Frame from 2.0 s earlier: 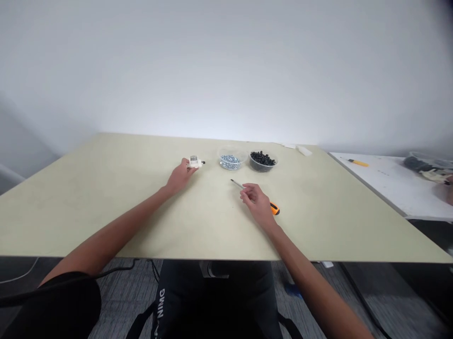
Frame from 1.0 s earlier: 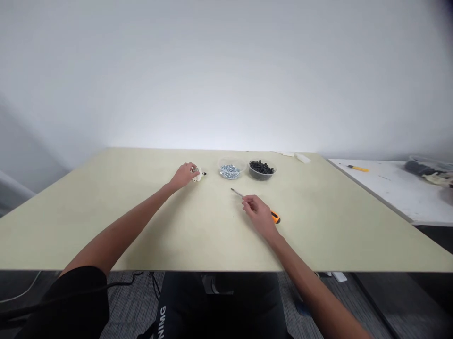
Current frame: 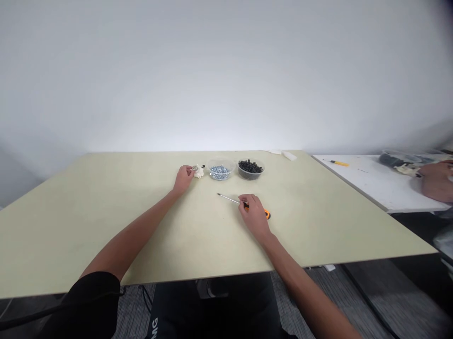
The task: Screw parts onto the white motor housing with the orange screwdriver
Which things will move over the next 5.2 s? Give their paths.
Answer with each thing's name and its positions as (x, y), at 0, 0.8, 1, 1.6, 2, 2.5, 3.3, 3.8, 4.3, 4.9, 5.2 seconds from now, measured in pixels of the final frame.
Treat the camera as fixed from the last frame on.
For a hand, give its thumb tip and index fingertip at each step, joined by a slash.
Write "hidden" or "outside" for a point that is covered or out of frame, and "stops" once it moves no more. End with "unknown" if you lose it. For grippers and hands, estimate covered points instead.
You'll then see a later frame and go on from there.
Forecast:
orange and black screwdriver: (244, 204) (245, 205) (245, 205) (245, 207) (245, 207) (244, 206) (248, 209) (301, 190) (355, 172) (294, 172) (293, 173)
right hand: (242, 203)/(239, 200) (243, 203)/(239, 201) (242, 204)/(239, 201) (242, 203)/(239, 202) (242, 203)/(239, 202) (242, 203)/(239, 202) (254, 215)/(253, 210) unknown

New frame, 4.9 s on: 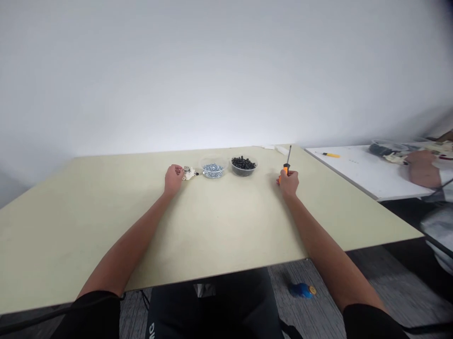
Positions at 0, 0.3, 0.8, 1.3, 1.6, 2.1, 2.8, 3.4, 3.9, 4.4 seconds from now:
orange and black screwdriver: (287, 166) (286, 167) (292, 167) (285, 164) (280, 173) (261, 184) (258, 183) (245, 195) (213, 204) (214, 201)
left hand: (182, 170)/(182, 170) (183, 171)/(182, 170) (184, 171)/(182, 170) (184, 171)/(183, 171) (184, 171)/(183, 170) (184, 172)/(182, 170) (160, 195)/(160, 196) (160, 195)/(162, 195) (194, 207)/(192, 206) (191, 198)/(189, 195)
right hand: (283, 172)/(287, 174) (283, 172)/(286, 174) (287, 170)/(289, 173) (278, 170)/(282, 169) (273, 174)/(274, 170) (270, 183)/(260, 179) (279, 194)/(270, 179) (253, 197)/(248, 191) (218, 206)/(219, 200) (223, 206)/(223, 201)

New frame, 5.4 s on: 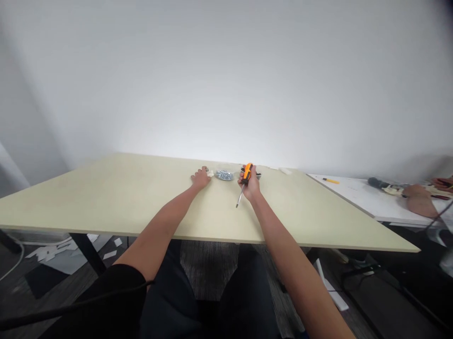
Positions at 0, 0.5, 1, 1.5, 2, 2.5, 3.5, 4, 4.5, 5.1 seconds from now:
white motor housing: (210, 173) (223, 200) (225, 202) (225, 203) (225, 203) (222, 202) (216, 207) (209, 209) stops
orange and black screwdriver: (245, 183) (250, 182) (247, 183) (250, 181) (248, 182) (239, 180) (235, 186) (230, 189) (226, 188) (226, 191)
left hand: (214, 177)/(207, 168) (216, 203)/(228, 191) (221, 211)/(230, 193) (229, 215)/(231, 194) (228, 215)/(231, 195) (228, 211)/(225, 197) (221, 224)/(218, 202) (216, 203)/(213, 202) (215, 203)/(216, 204) (215, 204)/(216, 204)
right hand: (255, 162)/(244, 167) (260, 168)/(251, 170) (257, 166)/(249, 173) (261, 166)/(251, 173) (259, 166)/(250, 173) (240, 163)/(238, 169) (236, 179)/(243, 170) (232, 190)/(235, 181) (224, 188)/(229, 181) (233, 194)/(235, 188)

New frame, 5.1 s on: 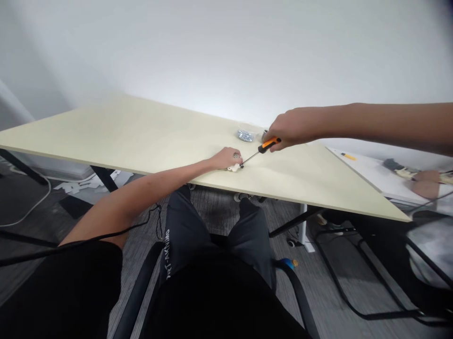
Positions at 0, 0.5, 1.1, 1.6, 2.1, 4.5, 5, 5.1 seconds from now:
white motor housing: (235, 165) (238, 174) (236, 173) (242, 171) (244, 158) stops
orange and black screwdriver: (262, 149) (262, 157) (276, 165) (262, 154) (266, 135) hidden (269, 140) (269, 141)
left hand: (243, 161)/(241, 162) (244, 173)/(245, 175) (244, 171)/(244, 172) (248, 171)/(248, 171) (250, 155)/(250, 156) stops
right hand: (272, 152)/(272, 146) (269, 158)/(274, 152) (279, 165)/(292, 164) (267, 156)/(272, 147) (272, 135)/(275, 131) unknown

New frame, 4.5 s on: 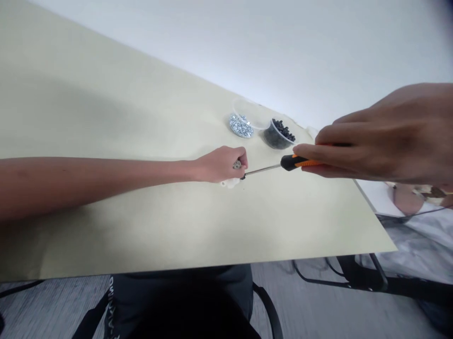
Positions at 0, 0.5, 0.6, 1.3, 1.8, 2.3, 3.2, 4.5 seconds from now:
white motor housing: (234, 176) (235, 178) (234, 179) (230, 163) (228, 157) (229, 156) stops
orange and black screwdriver: hidden (286, 157) (286, 158) (295, 140) (310, 131) (274, 169) (269, 163) (269, 163)
left hand: (244, 172)/(244, 170) (243, 174)/(243, 171) (243, 175)/(242, 171) (242, 154)/(239, 156) (239, 148)/(238, 151) (239, 144)/(238, 150) (239, 139)/(238, 144) (241, 142)/(238, 145)

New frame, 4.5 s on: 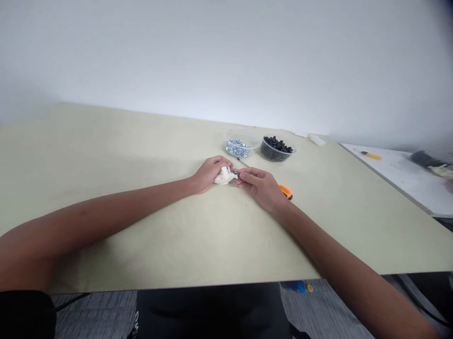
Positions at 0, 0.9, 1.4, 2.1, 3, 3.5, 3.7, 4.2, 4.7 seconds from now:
left hand: (232, 164)/(231, 167) (232, 164)/(232, 167) (231, 164)/(231, 166) (232, 164)/(232, 167) (234, 168)/(240, 169) (231, 179)/(256, 168) stops
right hand: (241, 174)/(236, 173) (244, 172)/(239, 173) (244, 173)/(242, 174) (242, 175)/(243, 175) (245, 171)/(245, 169) (260, 168)/(256, 164) stops

